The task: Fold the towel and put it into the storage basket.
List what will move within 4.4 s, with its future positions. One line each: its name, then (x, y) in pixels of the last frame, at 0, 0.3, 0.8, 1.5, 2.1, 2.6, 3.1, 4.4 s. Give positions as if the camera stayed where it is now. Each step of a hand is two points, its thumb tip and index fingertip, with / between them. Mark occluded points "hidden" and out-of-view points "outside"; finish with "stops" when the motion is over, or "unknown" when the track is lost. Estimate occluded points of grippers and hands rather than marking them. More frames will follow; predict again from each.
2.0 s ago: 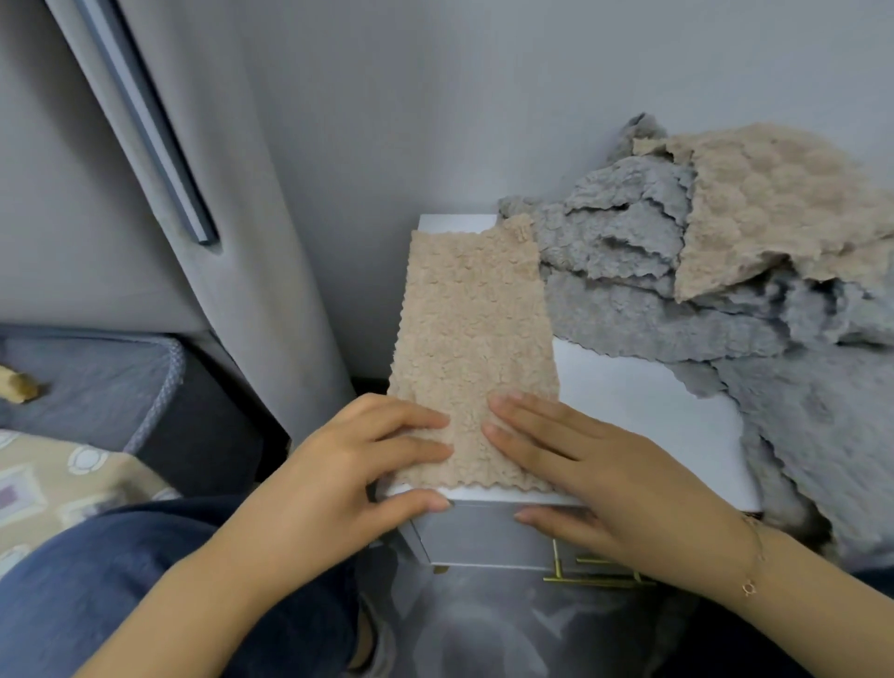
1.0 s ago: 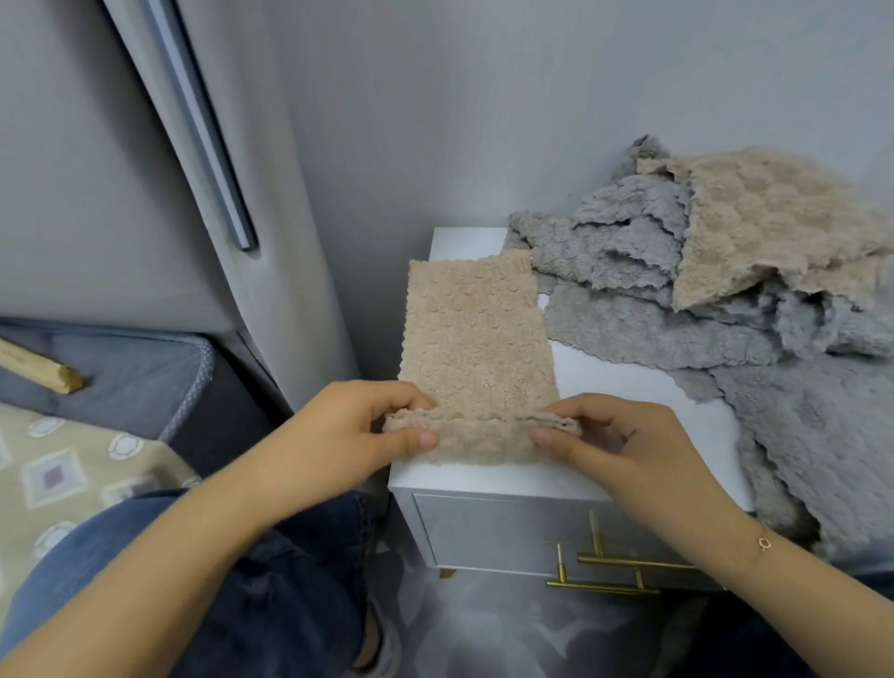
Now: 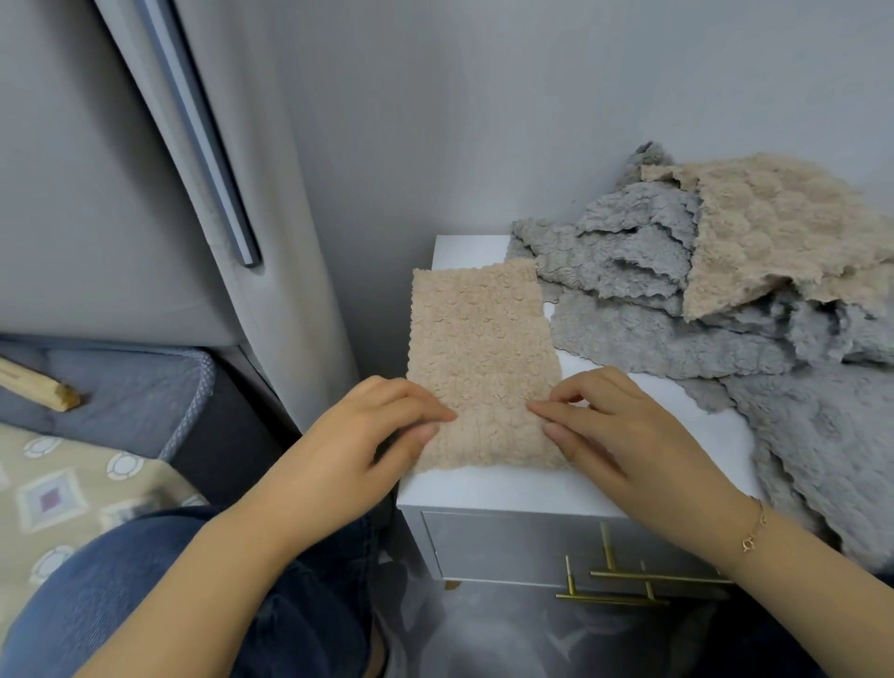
beige honeycomb-textured towel: (483, 366) (486, 371) (492, 395) (486, 372) (481, 374) (484, 379) (489, 392) (485, 370)
left hand: (436, 431)/(459, 415) (476, 511)/(468, 420) (464, 498)/(468, 462) (451, 415)/(418, 446) (442, 416)/(444, 372) (472, 470)/(475, 394) (471, 449)/(459, 423) (457, 423)/(455, 359)
right hand: (549, 424)/(531, 403) (522, 499)/(528, 422) (545, 487)/(550, 463) (538, 403)/(599, 445) (534, 396)/(530, 381) (531, 445)/(522, 392) (540, 419)/(546, 419) (516, 412)/(517, 356)

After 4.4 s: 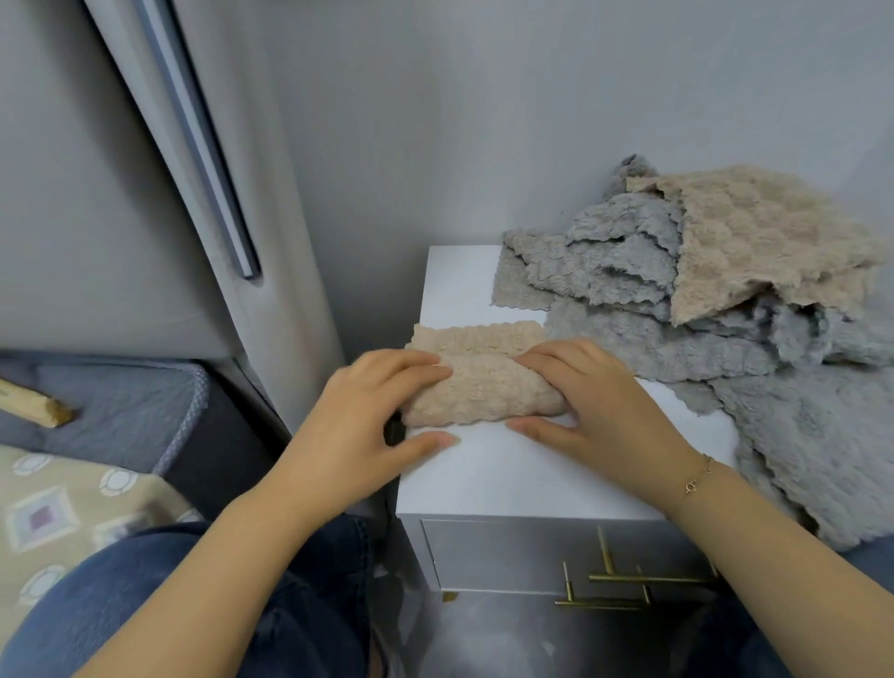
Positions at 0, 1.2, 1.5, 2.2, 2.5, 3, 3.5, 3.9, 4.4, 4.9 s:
beige honeycomb-textured towel: (481, 377) (479, 394) (514, 408) (861, 460) outside hidden outside outside outside outside
left hand: (455, 430)/(451, 367) (449, 405)/(442, 392) (480, 430)/(464, 398) (703, 394)/(715, 376) outside unknown
right hand: (512, 417)/(511, 362) (512, 354)/(557, 382) (539, 440)/(521, 336) outside/(843, 433) unknown

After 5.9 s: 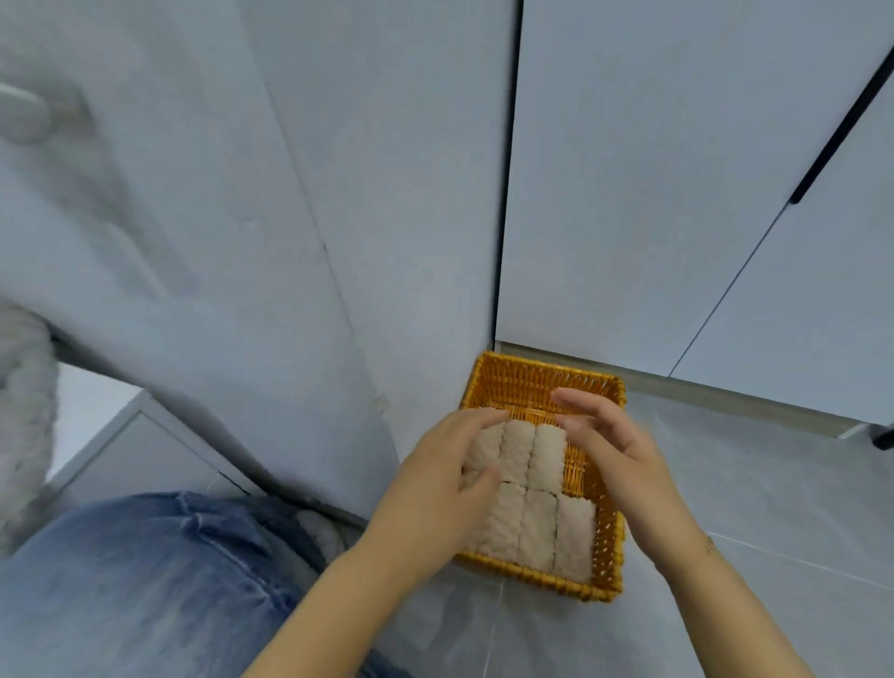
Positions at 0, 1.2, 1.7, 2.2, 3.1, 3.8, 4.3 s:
left hand: (499, 455)/(519, 406) outside outside outside unknown
right hand: (564, 420)/(553, 391) outside outside outside unknown

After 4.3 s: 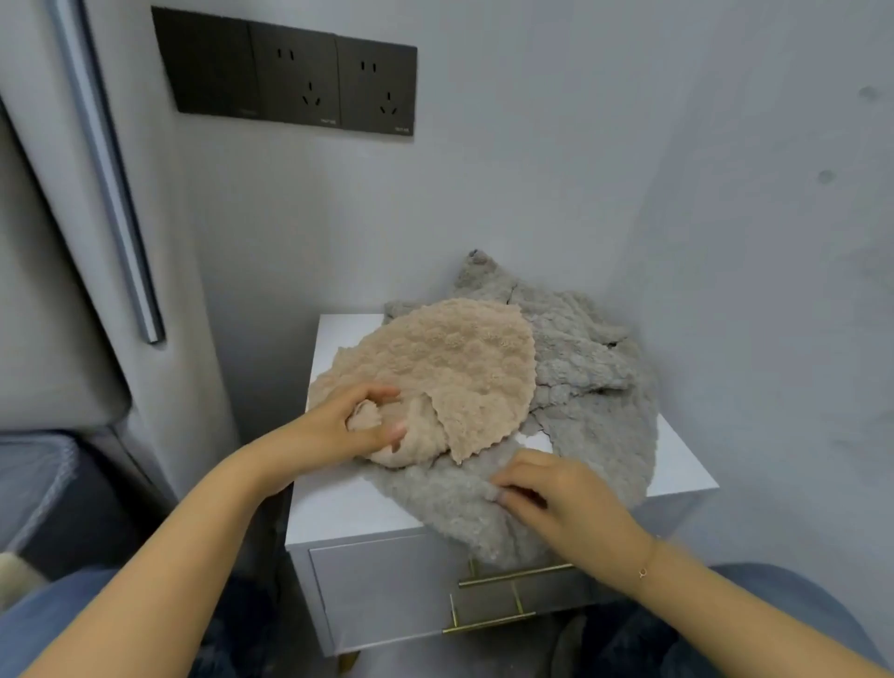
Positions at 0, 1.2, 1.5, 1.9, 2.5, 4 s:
beige checker-textured towel: (440, 377) (427, 392) (424, 391) (417, 426) (427, 492) (423, 476)
gray textured towel: (468, 510) (549, 315) (557, 305) stops
left hand: (410, 429)/(407, 397) (391, 494)/(406, 436) (383, 471)/(390, 446) (350, 486)/(352, 477) (328, 440)/(325, 465) (338, 447)/(337, 432)
right hand: (491, 493)/(485, 489) (544, 305)/(543, 315) (487, 401)/(456, 352) (497, 450)/(548, 451) (523, 436)/(566, 450) (530, 406)/(524, 388)

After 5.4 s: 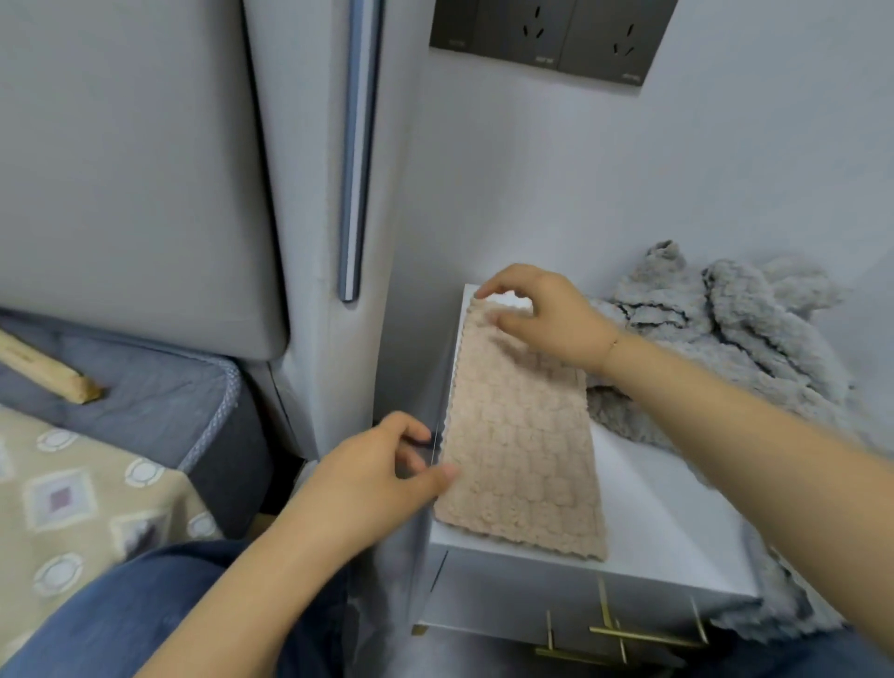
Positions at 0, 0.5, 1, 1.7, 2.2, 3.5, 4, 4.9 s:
beige checker-textured towel: (521, 433) (521, 433) (535, 435) (547, 436) (531, 423) (551, 463) (541, 442) (534, 443)
left hand: (462, 461)/(439, 437) (519, 564)/(525, 508) (492, 573)/(510, 508) (520, 502)/(503, 496) (490, 469)/(460, 463) (513, 537)/(496, 500) (498, 469)/(434, 506) (515, 562)/(503, 449)
right hand: (494, 314)/(479, 297) (575, 557)/(551, 485) (578, 553)/(557, 517) (584, 549)/(579, 531) (571, 489)/(581, 460) (602, 552)/(605, 522) (590, 485)/(633, 522) (564, 545)/(556, 462)

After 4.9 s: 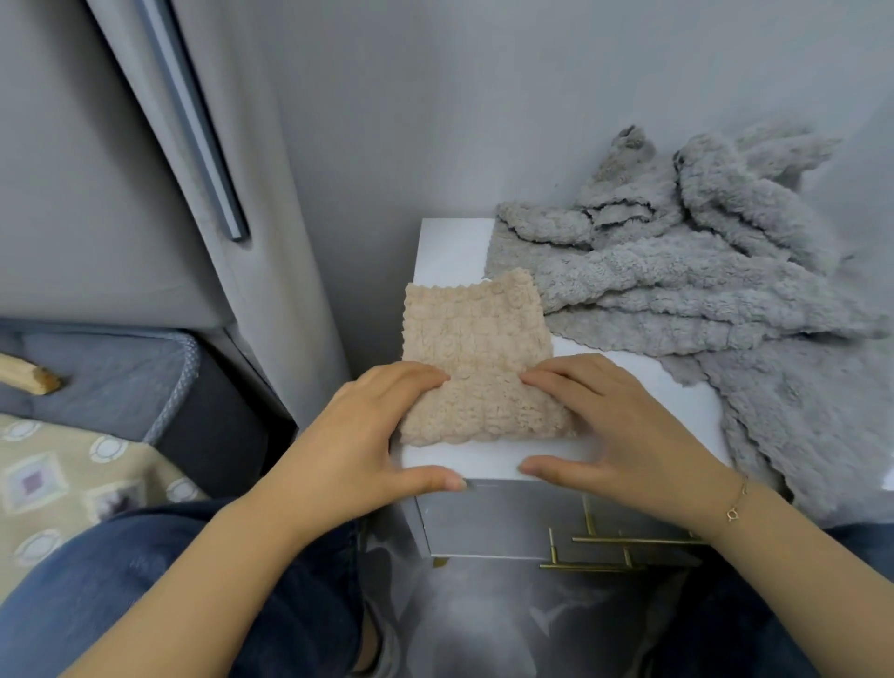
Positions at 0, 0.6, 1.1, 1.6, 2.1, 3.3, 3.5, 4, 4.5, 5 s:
beige checker-textured towel: (479, 363) (485, 412) (475, 402) (463, 396) (477, 406) (486, 354) (551, 369) (823, 434) hidden hidden
left hand: (467, 483)/(456, 376) (447, 480)/(437, 429) (435, 408)/(407, 430) (423, 395)/(393, 379) (452, 456)/(448, 387) (438, 333)/(423, 327) (502, 339)/(485, 318) (757, 343)/(726, 317) outside unknown
right hand: (521, 460)/(516, 382) (544, 474)/(542, 444) (535, 408)/(548, 392) (512, 402)/(508, 383) (514, 439)/(504, 382) (518, 336)/(518, 289) (536, 383)/(508, 308) (863, 412)/(812, 382) unknown

